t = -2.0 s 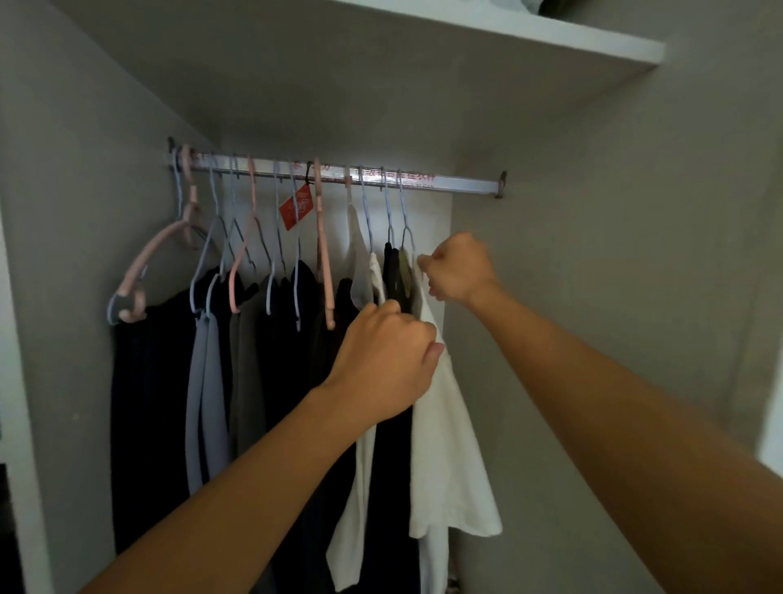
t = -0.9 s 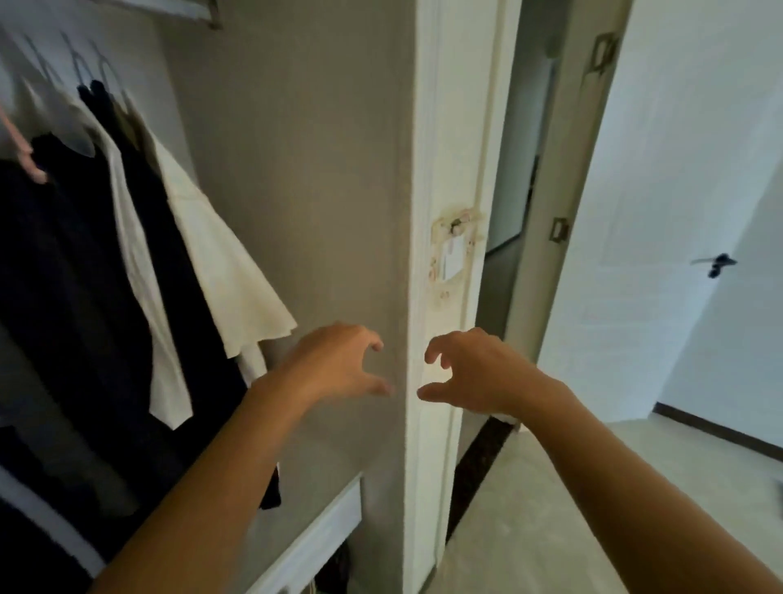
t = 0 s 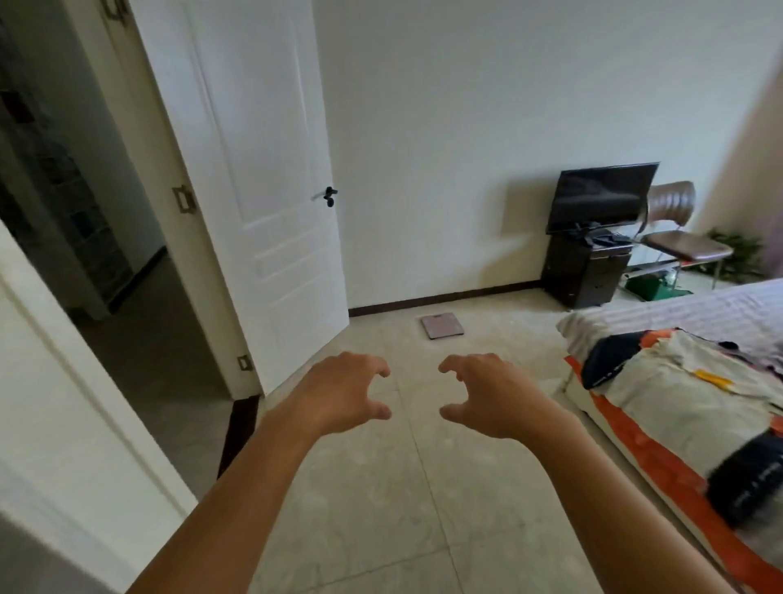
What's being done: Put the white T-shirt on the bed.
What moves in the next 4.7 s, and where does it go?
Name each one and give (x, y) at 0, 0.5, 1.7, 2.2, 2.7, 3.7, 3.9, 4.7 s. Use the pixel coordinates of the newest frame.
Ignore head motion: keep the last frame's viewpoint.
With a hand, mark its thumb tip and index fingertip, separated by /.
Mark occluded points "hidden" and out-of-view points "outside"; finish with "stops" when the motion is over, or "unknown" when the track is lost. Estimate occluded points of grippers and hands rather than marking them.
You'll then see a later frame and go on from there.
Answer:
white T-shirt with yellow patch on wire hanger: (691, 398) (691, 398) (691, 398) (691, 398) (691, 398) (692, 392) (696, 389) (747, 304)
left hand: (396, 413)/(391, 369) (648, 395)/(632, 358) outside outside (763, 279)/(769, 276) (706, 344)/(707, 340) (705, 338)/(707, 338) (743, 257)/(747, 258)
right hand: (434, 408)/(435, 362) (699, 396)/(689, 358) outside outside outside (768, 371)/(768, 370) (771, 368)/(765, 365) outside

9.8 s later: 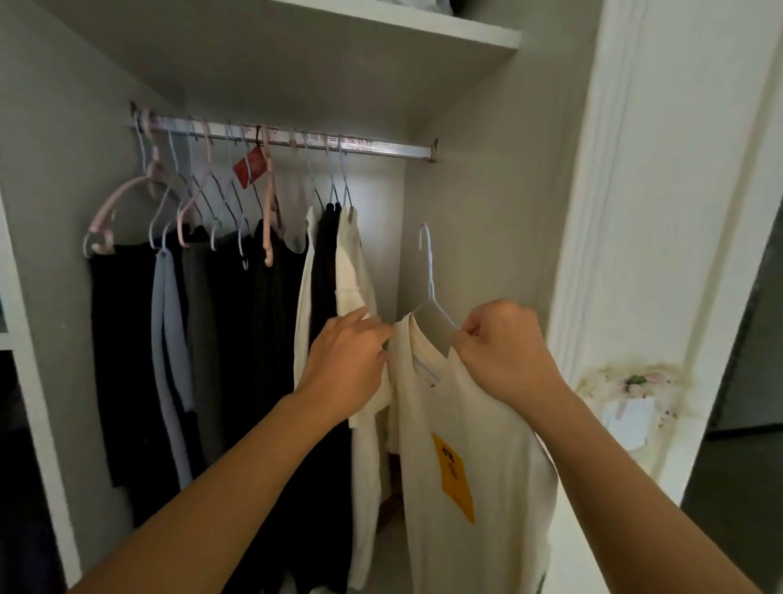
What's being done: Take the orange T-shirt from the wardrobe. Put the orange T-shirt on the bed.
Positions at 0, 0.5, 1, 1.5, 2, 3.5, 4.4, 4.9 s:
white T-shirt with yellow patch on wire hanger: (465, 472) (412, 355) (377, 307) (380, 319) (373, 351) (373, 351) hidden hidden
plain cream T-shirt on wire hanger: (360, 367) (365, 368) (349, 330) (342, 331) (339, 367) hidden hidden hidden
left hand: (382, 345)/(390, 335) (360, 274)/(371, 270) (347, 248)/(354, 249) (350, 250)/(354, 255) (362, 283)/(367, 274) unknown
right hand: (465, 332)/(473, 341) (407, 227)/(414, 239) (372, 179)/(378, 180) (375, 207)/(379, 209) (383, 265)/(393, 274) unknown

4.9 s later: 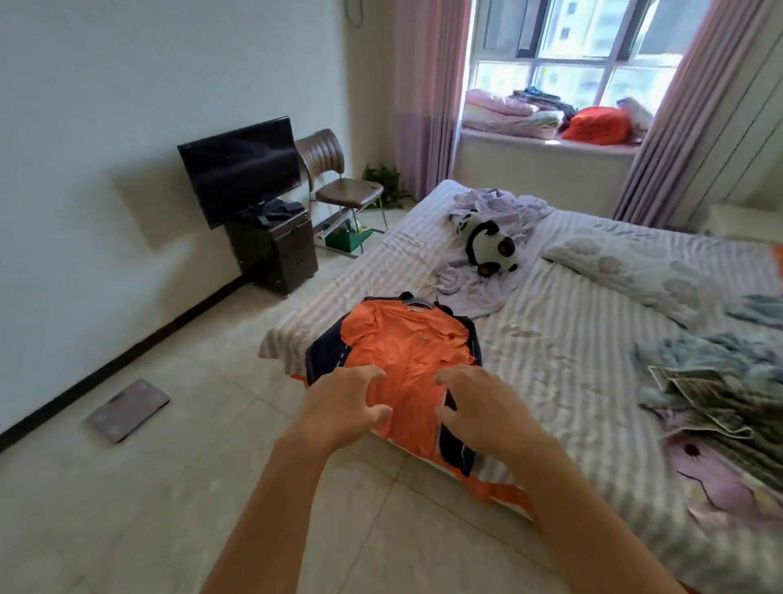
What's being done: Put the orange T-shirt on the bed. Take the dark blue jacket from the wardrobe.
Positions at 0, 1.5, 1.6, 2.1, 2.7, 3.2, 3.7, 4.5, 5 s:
orange T-shirt on clear plastic hanger: (406, 361) (406, 361) (406, 361) (406, 361) (402, 351) (406, 323) (407, 273) (356, 233) (245, 309)
left hand: (393, 408)/(385, 368) (403, 250)/(402, 242) (399, 253)/(398, 245) (396, 292)/(399, 286) (394, 307)/(392, 298) (385, 280)/(392, 278) (384, 236)/(387, 225) (302, 188)/(299, 176) (138, 250)/(134, 216)
right hand: (437, 402)/(437, 385) (436, 246)/(436, 245) (433, 250)/(433, 249) (436, 297)/(437, 295) (436, 317)/(441, 311) (432, 286)/(436, 284) (431, 234)/(433, 233) (370, 170)/(369, 166) (248, 198)/(240, 193)

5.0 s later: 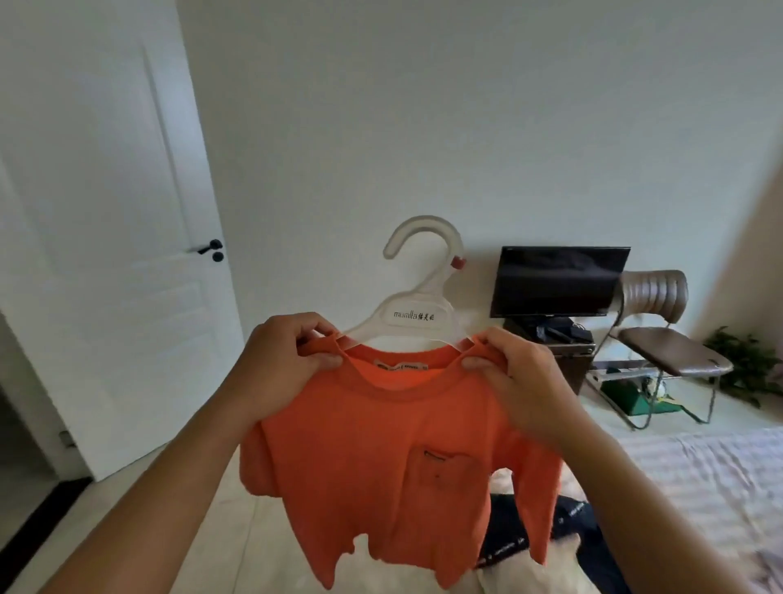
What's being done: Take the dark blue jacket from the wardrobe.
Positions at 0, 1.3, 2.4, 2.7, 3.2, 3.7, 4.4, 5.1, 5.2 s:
orange T-shirt on clear plastic hanger: (391, 459) outside hidden hidden hidden hidden hidden hidden hidden
right hand: (465, 358)/(459, 350) outside unknown

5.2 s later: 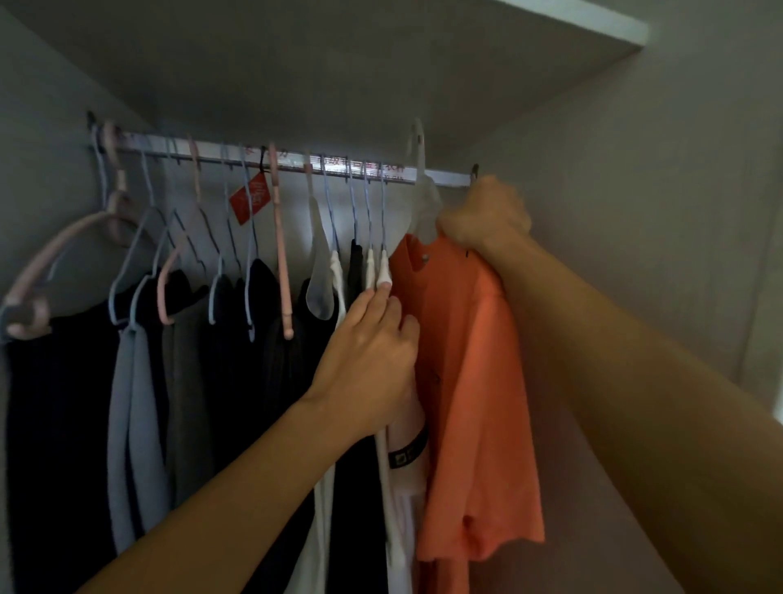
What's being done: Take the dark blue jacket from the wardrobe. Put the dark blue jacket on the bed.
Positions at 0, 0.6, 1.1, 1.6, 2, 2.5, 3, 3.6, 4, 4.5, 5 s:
white T-shirt with yellow patch on wire hanger: (407, 447) (391, 284) (399, 283) (402, 327) (402, 327) (402, 327) hidden hidden hidden hidden hidden
orange T-shirt on clear plastic hanger: (471, 404) (444, 409) (451, 424) (463, 494) (463, 494) (463, 494) (463, 494) hidden hidden hidden hidden
left hand: (407, 346)/(412, 309) (412, 344)/(404, 335) (427, 350)/(423, 347) (447, 370)/(433, 385) (473, 422)/(453, 413) outside unknown
right hand: (444, 209)/(465, 199) (418, 234)/(431, 227) (409, 248)/(421, 251) (434, 276)/(451, 311) (494, 461)/(499, 442) outside unknown

